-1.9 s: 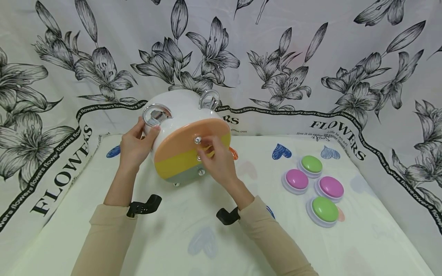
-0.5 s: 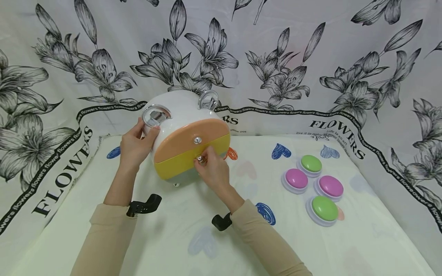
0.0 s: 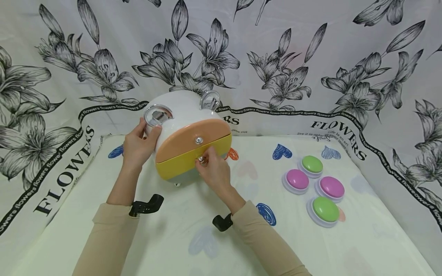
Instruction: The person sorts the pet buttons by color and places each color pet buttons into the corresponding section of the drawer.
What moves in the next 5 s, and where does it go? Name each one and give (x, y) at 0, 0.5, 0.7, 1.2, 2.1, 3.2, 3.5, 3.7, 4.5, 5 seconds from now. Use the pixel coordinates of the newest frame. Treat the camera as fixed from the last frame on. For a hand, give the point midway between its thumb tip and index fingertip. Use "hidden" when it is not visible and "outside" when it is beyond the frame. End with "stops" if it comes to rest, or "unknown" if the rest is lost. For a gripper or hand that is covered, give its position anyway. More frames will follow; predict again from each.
yellow drawer: (192, 161) (193, 162) (195, 162) (198, 164) (201, 169) (204, 172) stops
right hand: (195, 160) (196, 161) (198, 164) (203, 172) (209, 182) (213, 192) (215, 193) (215, 194) (217, 195) (222, 198)

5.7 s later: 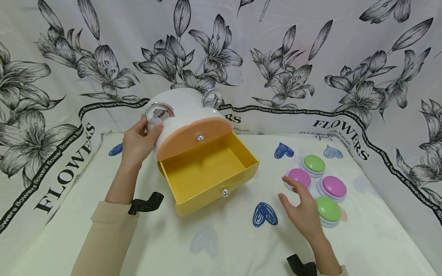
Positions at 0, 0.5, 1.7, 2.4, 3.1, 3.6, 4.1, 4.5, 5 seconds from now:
green pet button: (327, 209) (327, 209) (327, 209) (328, 201) (310, 178) (293, 161) (271, 146) (249, 146) (221, 156)
right hand: (278, 187) (321, 190) (327, 209) (328, 201) (309, 178) (290, 159) (268, 145) (244, 146) (216, 156)

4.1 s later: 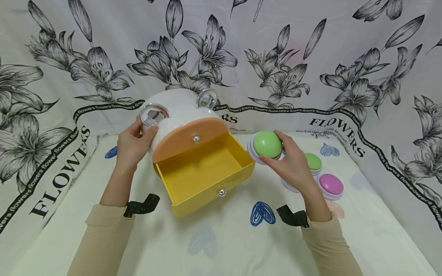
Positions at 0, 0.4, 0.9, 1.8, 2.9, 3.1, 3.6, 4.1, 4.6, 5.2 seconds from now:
green pet button: (266, 146) (244, 146) (216, 157) (187, 174) (184, 179) stops
right hand: (264, 145) (240, 147) (212, 157) (182, 176) (175, 178) (176, 177) (186, 168) (220, 145) (258, 137) (295, 140)

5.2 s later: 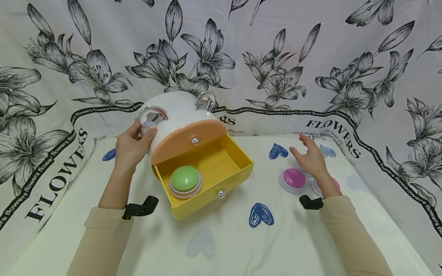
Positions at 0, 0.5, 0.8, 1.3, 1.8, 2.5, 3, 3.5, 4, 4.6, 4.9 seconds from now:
green pet button: (307, 164) (307, 164) (306, 163) (307, 163) (307, 164) (307, 155) (294, 145) (274, 138) (253, 135) (224, 149) (218, 156)
right hand: (292, 141) (305, 153) (308, 159) (306, 163) (307, 164) (306, 154) (293, 144) (272, 139) (252, 135) (223, 148) (215, 155)

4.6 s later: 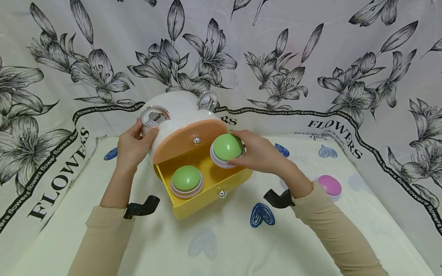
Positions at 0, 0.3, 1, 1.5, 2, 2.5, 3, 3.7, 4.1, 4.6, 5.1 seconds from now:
green pet button: (227, 150) (220, 156) (216, 161) stops
right hand: (224, 148) (217, 155) (211, 160) (211, 165) (212, 164) (213, 152) (220, 161) (226, 188) (220, 195) (215, 195) (216, 194)

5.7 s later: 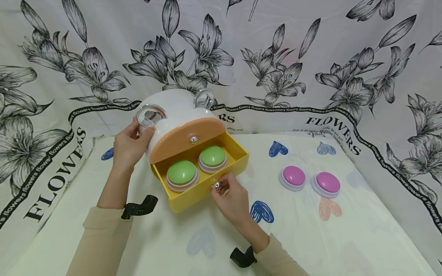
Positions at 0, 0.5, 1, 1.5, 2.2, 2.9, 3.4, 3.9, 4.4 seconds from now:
yellow drawer: (199, 172) (196, 166) (193, 164) (190, 161) stops
right hand: (211, 186) (203, 176) (197, 169) (193, 163) (190, 159) (189, 158) (191, 161) (194, 173) (193, 173)

